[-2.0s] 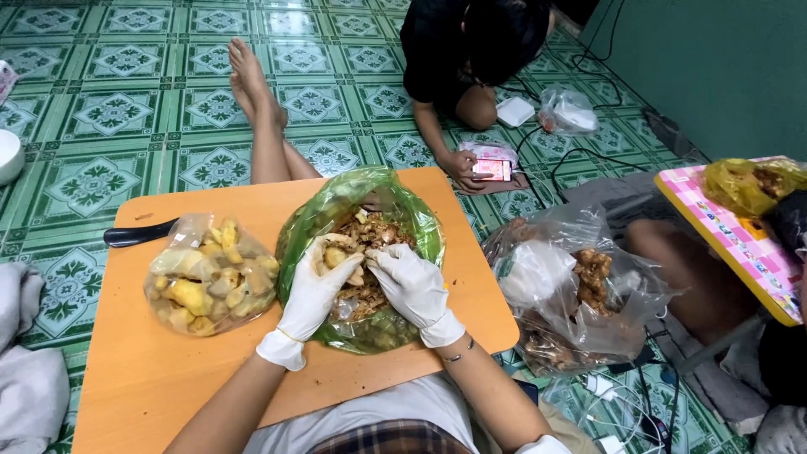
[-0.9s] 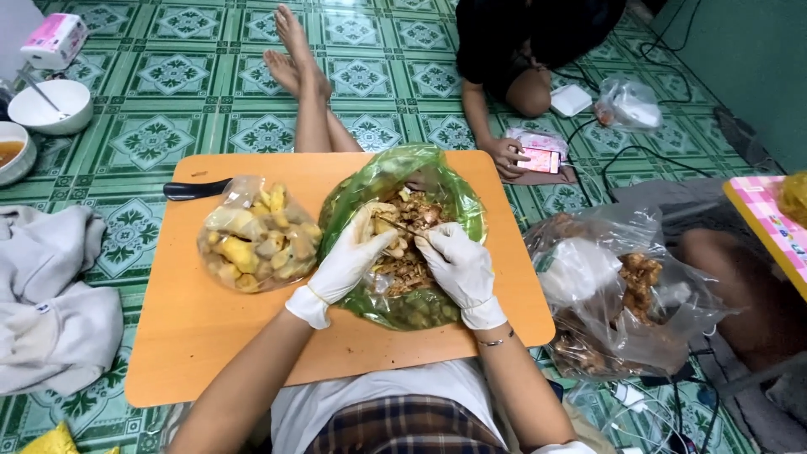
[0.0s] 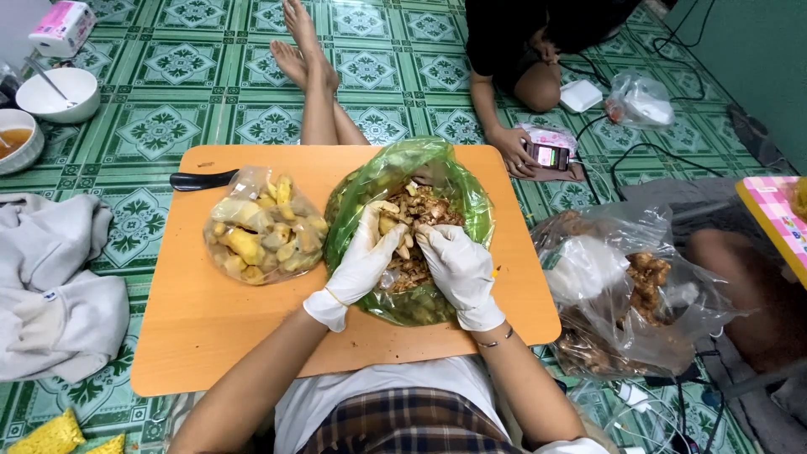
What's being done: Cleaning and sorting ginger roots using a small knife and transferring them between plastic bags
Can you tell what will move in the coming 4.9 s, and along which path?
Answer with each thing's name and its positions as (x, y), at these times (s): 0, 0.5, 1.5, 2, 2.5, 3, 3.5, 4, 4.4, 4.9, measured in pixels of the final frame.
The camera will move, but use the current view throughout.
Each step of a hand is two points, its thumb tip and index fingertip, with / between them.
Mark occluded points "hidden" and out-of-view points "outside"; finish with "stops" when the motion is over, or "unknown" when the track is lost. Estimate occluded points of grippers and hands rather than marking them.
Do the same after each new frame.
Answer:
small paring knife: (411, 228) (413, 236) (410, 227) (418, 240) (412, 236) (411, 245) (406, 236) (409, 232) (410, 240) (406, 238)
left hand: (397, 226)/(392, 211) (409, 241)/(391, 210) (413, 234)/(398, 223) (418, 249)/(399, 214) (405, 236)/(389, 224) (415, 250)/(383, 222) (405, 234)/(384, 217) (417, 238)/(381, 220) (414, 235)/(390, 222) (402, 251)/(382, 228)
right hand: (425, 228)/(424, 224) (420, 242)/(417, 237) (425, 229)/(418, 234) (419, 241)/(418, 238) (420, 242)/(418, 236) (421, 246)/(420, 244) (424, 243)/(421, 230) (424, 241)/(420, 226) (420, 240)/(418, 239) (421, 243)/(419, 233)

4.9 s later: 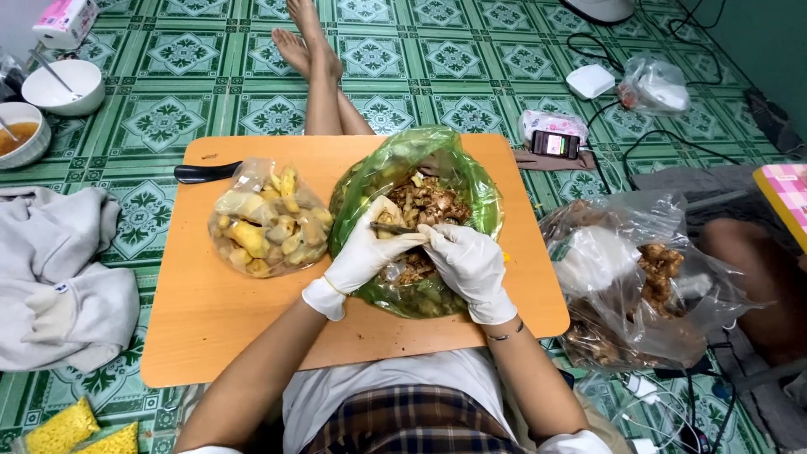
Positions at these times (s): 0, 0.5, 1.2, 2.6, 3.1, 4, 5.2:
partly peeled ginger piece: (388, 223) (387, 225) (398, 227) (392, 220) (383, 218) (374, 215) (394, 212)
small paring knife: (411, 231) (422, 221) (412, 241) (440, 220) (430, 226) (434, 223) (457, 211)
left hand: (408, 244)/(387, 221) (416, 237)/(395, 216) (401, 256)/(409, 216) (405, 228)/(407, 199) (410, 231)/(398, 215) (396, 228)/(392, 208) (394, 211)/(399, 208)
right hand: (427, 235)/(424, 226) (437, 221)/(432, 224) (421, 245)/(422, 240) (443, 223)/(447, 217) (439, 232)/(440, 228) (440, 231)/(443, 227) (470, 218)/(479, 217)

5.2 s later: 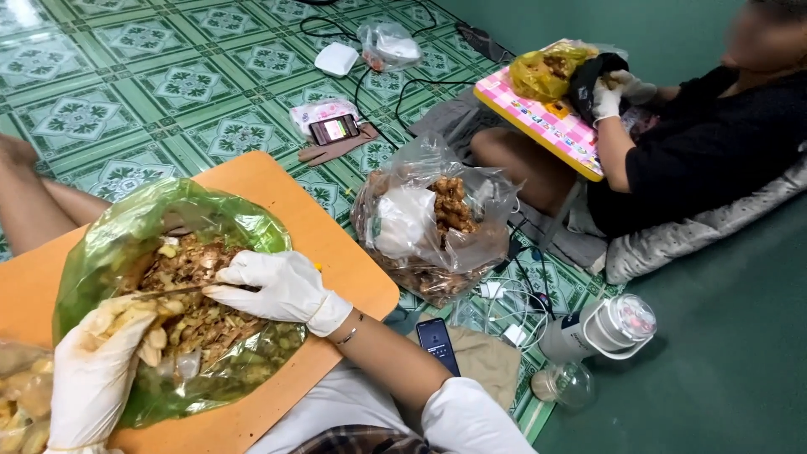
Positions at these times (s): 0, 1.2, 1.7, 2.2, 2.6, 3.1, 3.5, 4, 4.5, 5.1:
partly peeled ginger piece: (141, 315) (124, 305) (148, 299) (110, 335) (99, 344) (87, 360) (99, 361) (87, 364) (76, 367) (86, 368)
small paring knife: (192, 290) (199, 273) (207, 271) (224, 265) (159, 319) (154, 337) (154, 337) (157, 346) (144, 354) (137, 349)
left hand: (139, 316)/(149, 306) (128, 313)/(132, 285) (178, 304)/(165, 279) (147, 337)/(127, 306) (126, 353)/(111, 318) (128, 360)/(113, 324) (146, 355)/(129, 329) (144, 360)/(92, 345) (139, 358)/(77, 350) (138, 354)/(97, 351)
right hand: (214, 289)/(226, 280) (218, 279)/(226, 270) (220, 280)/(218, 274) (232, 279)/(232, 277) (172, 327)/(170, 324) (169, 342)/(172, 340) (170, 342)/(170, 339) (172, 348)/(172, 346) (160, 358)/(154, 352) (157, 351)/(152, 347)

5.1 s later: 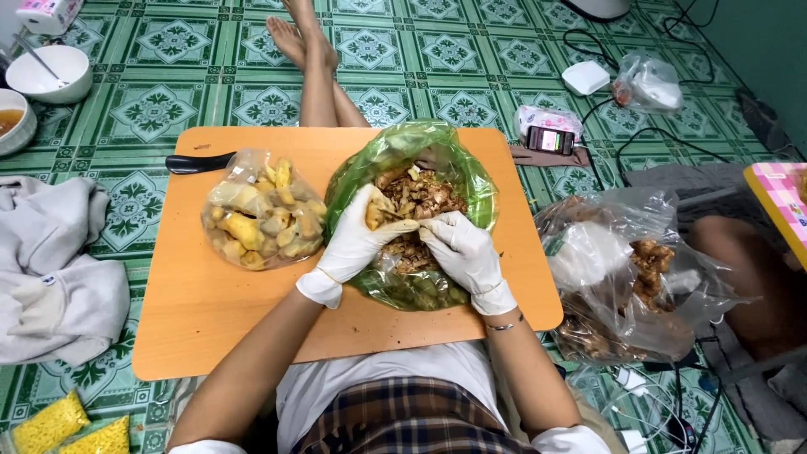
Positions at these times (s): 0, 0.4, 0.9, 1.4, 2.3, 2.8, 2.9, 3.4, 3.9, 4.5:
partly peeled ginger piece: (378, 214) (380, 219) (389, 221) (390, 222) (388, 228) (391, 226) (388, 226) (394, 221) (383, 211) (389, 216)
left hand: (414, 224)/(386, 207) (414, 232)/(390, 218) (424, 237)/(400, 214) (423, 234)/(399, 216) (417, 232)/(399, 221) (423, 237)/(399, 221) (419, 229)/(392, 219) (421, 236)/(397, 207) (405, 232)/(383, 193) (423, 237)/(401, 207)

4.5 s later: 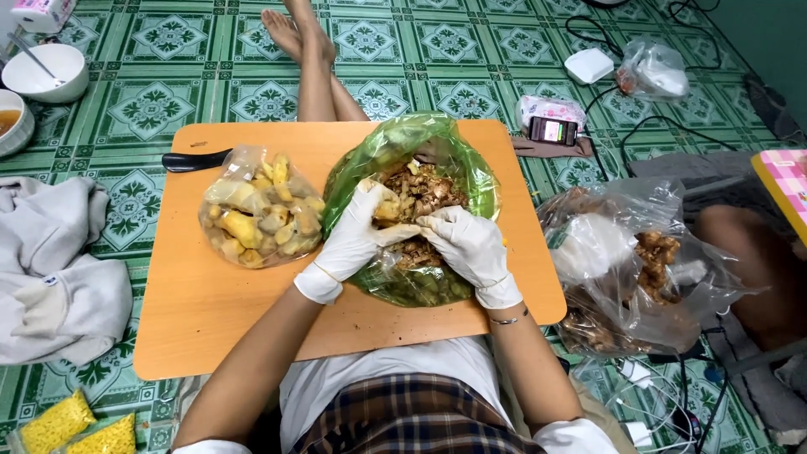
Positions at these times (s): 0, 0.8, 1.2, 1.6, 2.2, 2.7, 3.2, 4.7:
left hand: (422, 232)/(399, 201) (418, 233)/(396, 212) (423, 234)/(397, 212) (415, 229)/(392, 212) (419, 227)/(394, 207) (426, 222)/(409, 215) (423, 230)/(405, 218) (423, 231)/(401, 227)

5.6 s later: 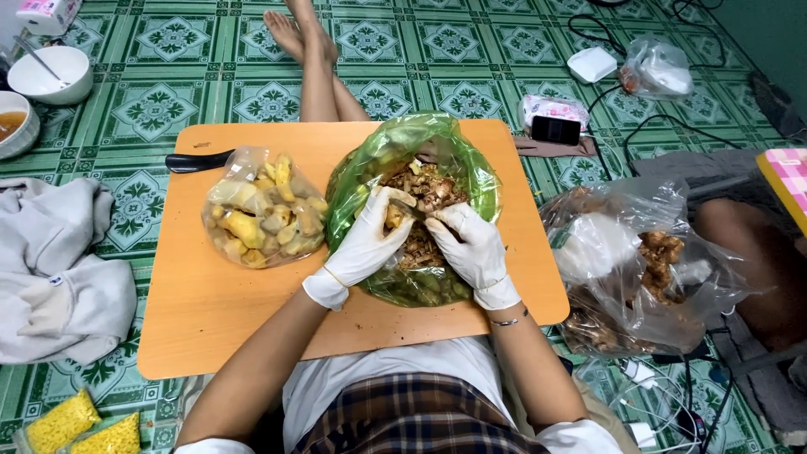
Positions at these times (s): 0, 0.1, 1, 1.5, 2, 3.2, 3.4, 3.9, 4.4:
partly peeled ginger piece: (395, 216) (396, 217) (398, 215) (400, 213) (400, 217) (453, 209) (445, 209) (387, 229) (390, 223)
small paring knife: (420, 214) (415, 220) (417, 223) (417, 221) (417, 227) (484, 216) (476, 216) (402, 231) (405, 237)
left hand: (412, 223)/(413, 202) (414, 221)/(409, 205) (417, 231)/(406, 213) (418, 235)/(407, 211) (421, 238)/(407, 217) (477, 221)/(468, 196) (470, 225)/(461, 199) (414, 242)/(400, 225) (415, 240)/(399, 219)
right hand: (429, 221)/(431, 220) (425, 225)/(425, 223) (427, 226)/(427, 224) (429, 226)/(429, 224) (427, 231)/(429, 231) (483, 227)/(486, 221) (481, 226)/(483, 221) (416, 238)/(416, 235) (413, 242)/(417, 241)

